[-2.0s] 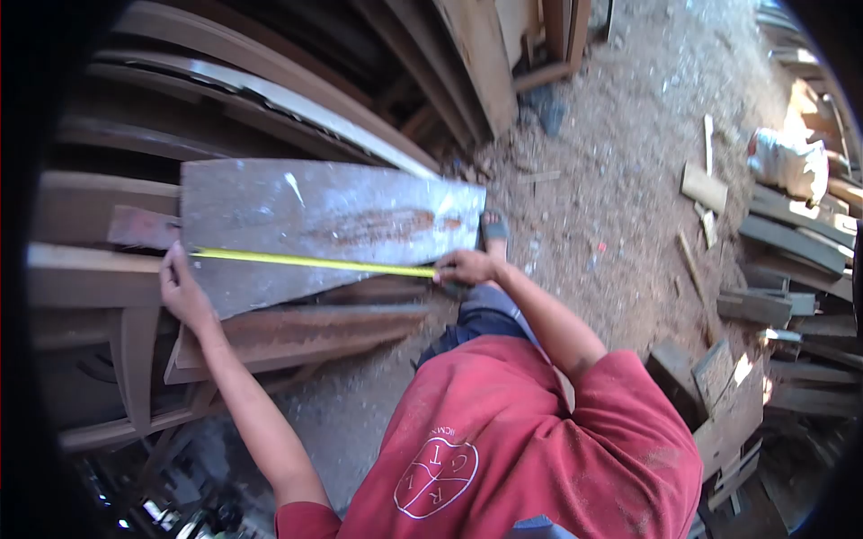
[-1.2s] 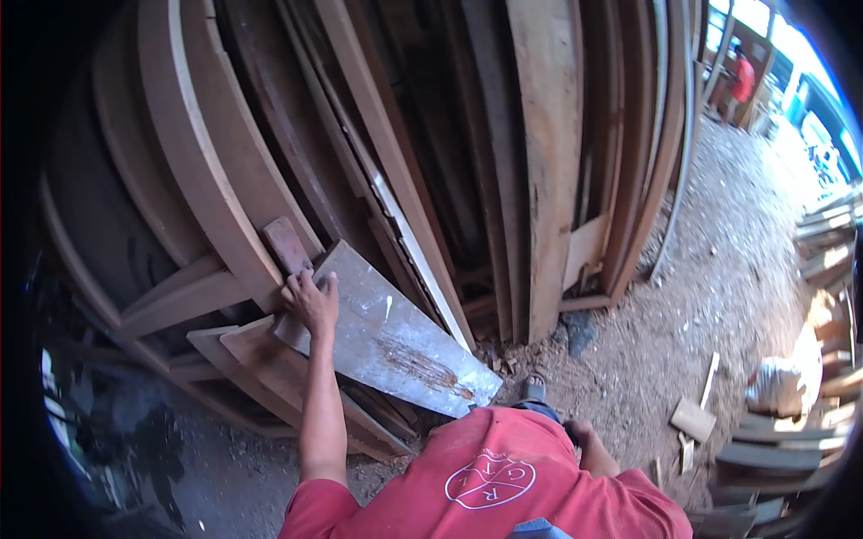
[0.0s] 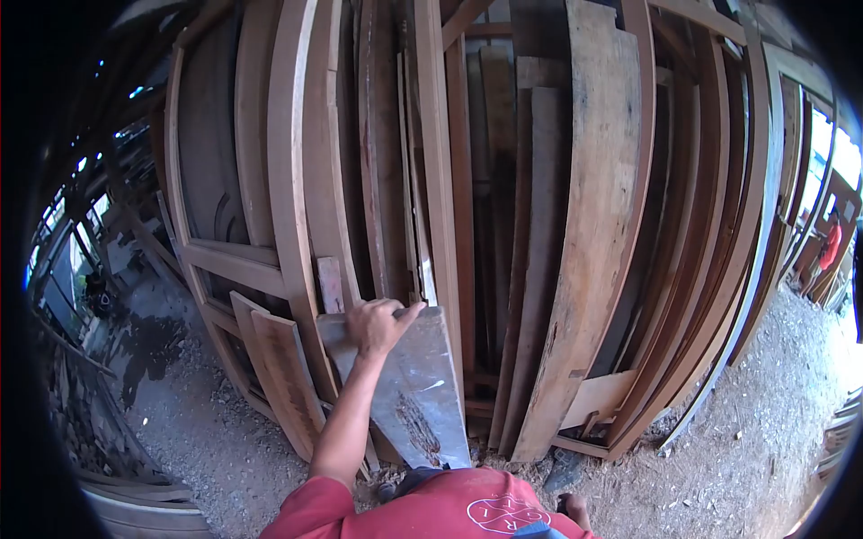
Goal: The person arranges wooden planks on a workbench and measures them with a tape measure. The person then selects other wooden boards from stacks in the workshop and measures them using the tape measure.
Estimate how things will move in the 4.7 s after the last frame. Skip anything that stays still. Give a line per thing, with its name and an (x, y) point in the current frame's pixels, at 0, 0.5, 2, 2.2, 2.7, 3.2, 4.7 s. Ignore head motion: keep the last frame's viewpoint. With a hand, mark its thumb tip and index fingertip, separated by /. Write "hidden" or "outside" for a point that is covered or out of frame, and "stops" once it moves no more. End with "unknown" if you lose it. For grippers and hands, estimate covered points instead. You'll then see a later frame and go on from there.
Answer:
green and black tape measure: hidden hidden (630, 302) (622, 303) (624, 304) (658, 330) (686, 339)
short grey board with a rotten patch: (407, 388) (433, 368) (442, 358) (443, 362) (453, 357) stops
tall light wooden plank with a notched top: (596, 222) (596, 222) (596, 222) (628, 178) (629, 172) (687, 164) (722, 212)
dark grey plank: (542, 263) (542, 263) (542, 263) (542, 263) (542, 263) (542, 263) (507, 241)
left hand: (424, 308)/(400, 313) (448, 275)/(435, 279) (462, 302)/(443, 270) (462, 300)/(443, 272) (563, 298)/(554, 290) (609, 296)/(603, 291) (570, 226)/(566, 182)
right hand: (561, 497)/(555, 497) (570, 481)/(562, 484) (620, 294)/(629, 288) (612, 287)/(623, 279) (615, 295)/(617, 296) (661, 303)/(656, 314) (689, 316)/(686, 327)

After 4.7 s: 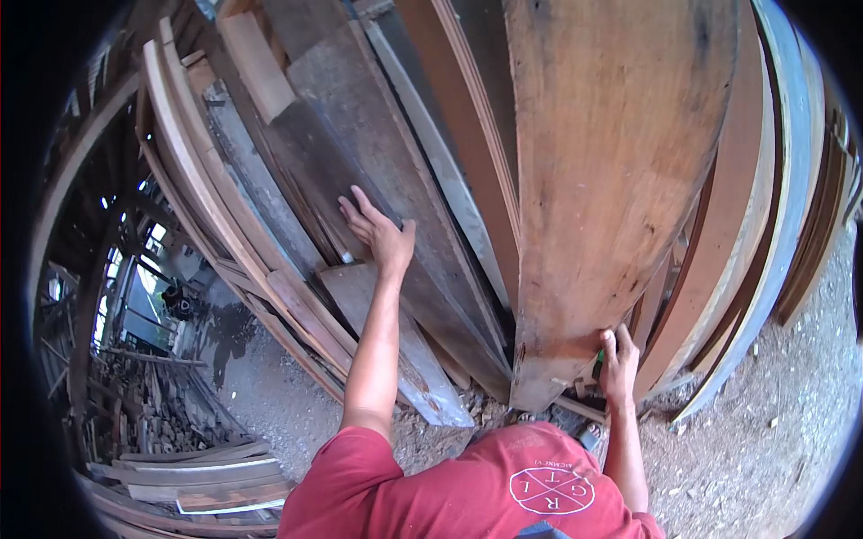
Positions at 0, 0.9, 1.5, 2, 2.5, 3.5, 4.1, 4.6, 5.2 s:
green and black tape measure: (599, 364) (638, 363) (568, 308) hidden hidden hidden (554, 400) (566, 393) (578, 385)
tall light wooden plank with a notched top: (607, 168) (638, 265) (509, 145) (460, 138) stops
dark grey plank: (378, 236) (352, 286) (314, 305) (286, 304) (293, 316) (325, 257) (510, 317) (513, 216) (511, 233)
wide grey-brown plank: (384, 162) (384, 162) (384, 162) (384, 162) (384, 162) (384, 162) (384, 162) (384, 162) (405, 222)
left hand: (404, 220)/(353, 189) (366, 271)/(305, 259) (329, 293)/(270, 283) (317, 312)/(259, 304) (300, 321)/(255, 321) (266, 288)/(276, 284) (454, 320)/(454, 306) (434, 289)/(414, 280) (366, 228)/(375, 231)
right hand: (608, 330)/(612, 341) (654, 327)/(647, 334) (560, 275)/(569, 283) (507, 298)/(532, 287) (353, 358)/(373, 347) (365, 347)/(397, 342) (552, 362)/(570, 366) (564, 324)/(576, 328) (576, 367)/(580, 366)

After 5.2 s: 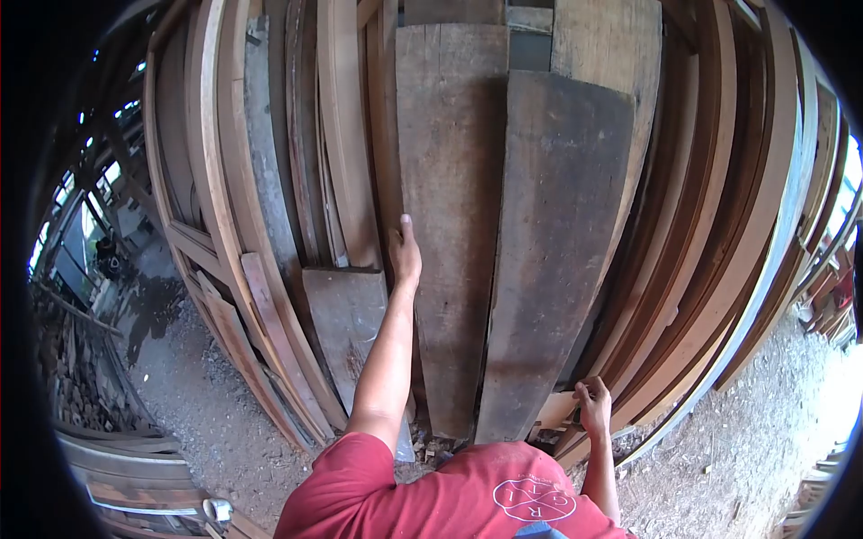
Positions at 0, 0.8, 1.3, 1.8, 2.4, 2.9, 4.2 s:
green and black tape measure: (580, 402) (552, 419) (544, 428) (528, 430) (493, 432) (302, 484) hidden
wide grey-brown plank: (452, 222) (302, 301) (261, 415) (271, 491) (193, 475) (175, 513) outside
left hand: (409, 216)/(404, 226) (263, 297)/(273, 281) (242, 387)/(255, 388) (234, 470)/(247, 464) (178, 487)/(183, 461) (200, 502)/(217, 498) (214, 534)/(214, 494)
right hand: (581, 384)/(581, 385) (551, 390)/(545, 398) (539, 408)/(532, 416) (521, 410)/(514, 421) (483, 413)/(482, 425) (291, 491)/(280, 475) (260, 495)/(216, 470)

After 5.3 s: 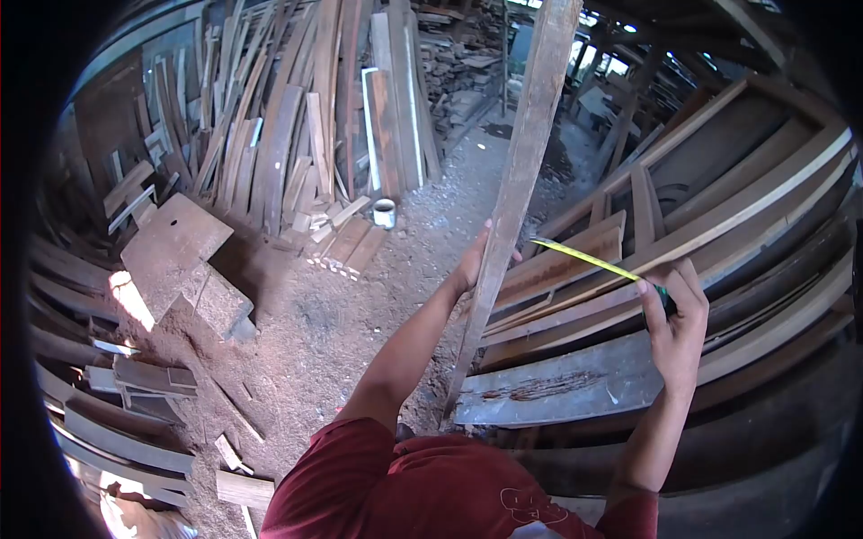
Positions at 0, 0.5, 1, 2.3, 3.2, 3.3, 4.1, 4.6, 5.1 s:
green and black tape measure: (663, 299) (663, 284) (676, 293) (589, 355) (593, 350) (591, 351) (525, 463) (557, 431) (454, 498)
wide grey-brown plank: (512, 209) (522, 218) (534, 224) (538, 255) (529, 253) (528, 255) (535, 264) (640, 326) (639, 354)
left hand: (492, 226)/(520, 251) (510, 237)/(521, 250) (502, 224)/(528, 245) (534, 233)/(543, 248) (520, 217)/(545, 246) (520, 217)/(544, 246) (545, 217)/(556, 230) (609, 300)/(609, 294) (631, 371)/(638, 353)
right hand: (646, 283)/(652, 279) (645, 272)/(653, 264) (656, 279)/(664, 273) (578, 356)/(584, 354) (580, 352)/(583, 344) (580, 353)/(583, 345) (541, 445)/(532, 444) (577, 410)/(576, 408) (481, 500)/(485, 499)

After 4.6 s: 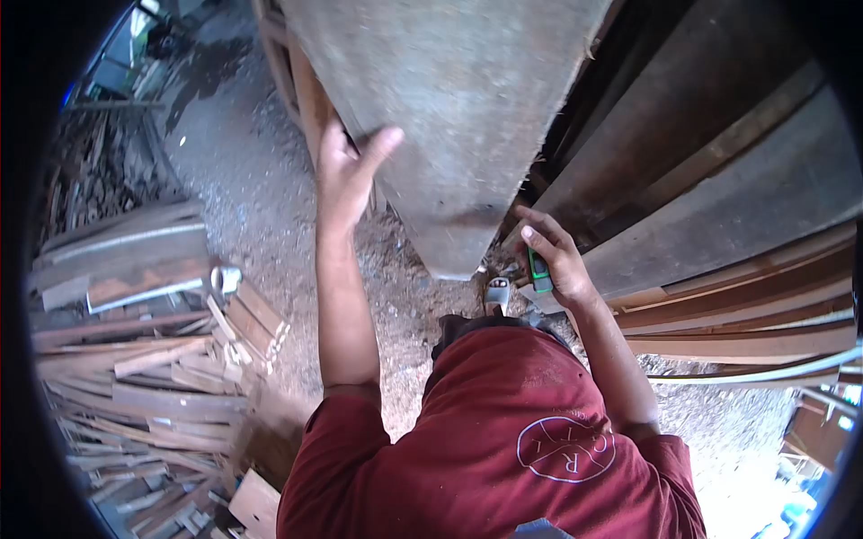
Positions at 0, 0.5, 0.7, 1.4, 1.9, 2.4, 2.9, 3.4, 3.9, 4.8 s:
green and black tape measure: (539, 269) (553, 390) (508, 437) hidden hidden (382, 447) (394, 430) (413, 404) (426, 365) (542, 344)
wide grey-brown plank: (452, 94) (498, 98) (522, 114) (613, 92) (648, 113) (661, 130) (667, 133) (650, 120) stops
left hand: (365, 122)/(359, 100) (532, 151)/(502, 114) (553, 155)/(528, 81) (631, 108)/(620, 65) (649, 145)/(655, 99) (661, 89)/(669, 74) (665, 88)/(645, 57) (525, 253)/(544, 253) (431, 346)/(443, 341) (600, 96)/(598, 95)
right hand: (527, 230)/(520, 215) (570, 369)/(570, 355) (529, 428)/(530, 416) (409, 450)/(405, 446) (411, 451)/(407, 448) (390, 446)/(390, 441) (369, 428)/(366, 423) (406, 392)/(432, 403) (406, 358)/(454, 363) (561, 330)/(561, 333)

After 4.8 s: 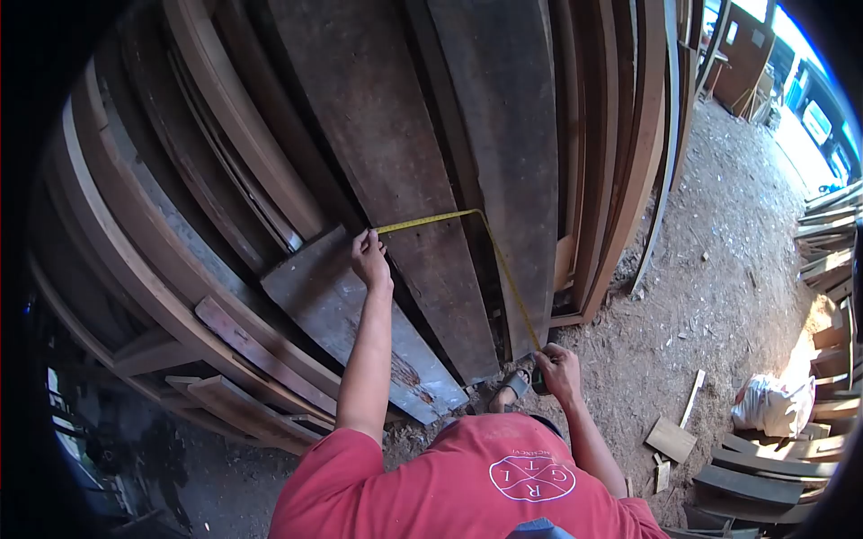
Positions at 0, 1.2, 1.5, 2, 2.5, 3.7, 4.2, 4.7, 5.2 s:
green and black tape measure: (541, 376) (573, 505) outside outside outside outside outside hidden hidden
left hand: (373, 231)/(372, 230) (475, 330)/(476, 326) (542, 434)/(543, 435) (533, 516)/(534, 511) outside unknown
right hand: (538, 355)/(543, 355) (568, 495)/(572, 493) outside outside outside outside outside unknown

